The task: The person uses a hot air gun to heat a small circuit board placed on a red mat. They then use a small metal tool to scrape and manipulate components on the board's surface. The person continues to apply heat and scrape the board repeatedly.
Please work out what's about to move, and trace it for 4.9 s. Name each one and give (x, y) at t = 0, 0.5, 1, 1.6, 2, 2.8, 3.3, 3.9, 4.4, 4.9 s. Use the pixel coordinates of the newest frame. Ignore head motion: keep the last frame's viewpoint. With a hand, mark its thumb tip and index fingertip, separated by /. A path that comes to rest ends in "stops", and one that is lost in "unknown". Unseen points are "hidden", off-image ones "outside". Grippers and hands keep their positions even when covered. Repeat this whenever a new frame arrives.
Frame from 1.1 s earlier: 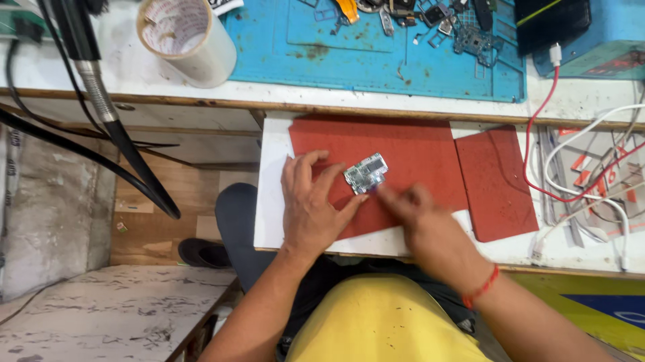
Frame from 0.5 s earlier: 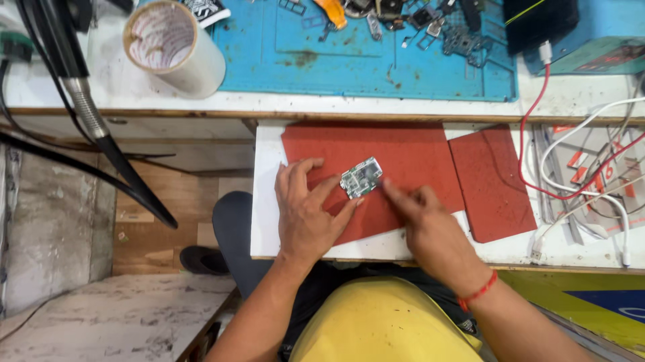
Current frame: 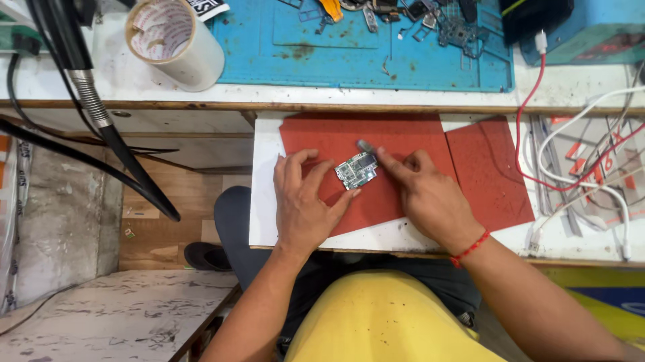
small gray brush-like scraping tool: (372, 151) (342, 160) (376, 150) (358, 179) (376, 172) (362, 157) (406, 130) (361, 164) (355, 167) (377, 151)
small circuit board: (356, 171) (356, 166) (357, 170) (357, 168) (357, 171) (348, 171) (381, 144) (381, 144) (358, 174) (356, 171)
left hand: (356, 194)/(332, 163) (354, 194)/(332, 160) (356, 194)/(330, 162) (353, 193)/(333, 168) (354, 192)/(334, 165) (340, 195)/(326, 190) (372, 207)/(345, 198) (358, 196)/(333, 151) (355, 198)/(336, 160) (355, 197)/(336, 168)
right hand: (407, 181)/(380, 149) (388, 194)/(356, 162) (406, 182)/(384, 149) (405, 205)/(372, 170) (409, 216)/(382, 170) (405, 190)/(372, 157) (438, 170)/(417, 135) (399, 195)/(367, 163) (397, 198)/(365, 168) (412, 188)/(384, 151)

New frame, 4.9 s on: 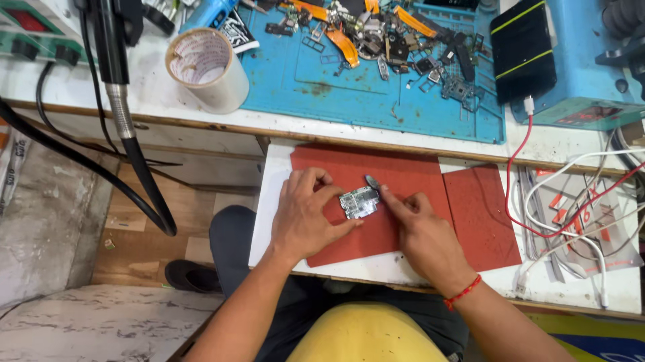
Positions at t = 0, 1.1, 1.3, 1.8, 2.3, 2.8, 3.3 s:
small gray brush-like scraping tool: (377, 186) (379, 210) (361, 206) (365, 183) (365, 199) (354, 193) (358, 212)
right hand: (407, 222)/(384, 186) (404, 237)/(380, 202) (400, 234)/(364, 202) (401, 213)/(375, 184) (402, 233)/(371, 199) (391, 233)/(365, 201) (394, 249)/(364, 214)

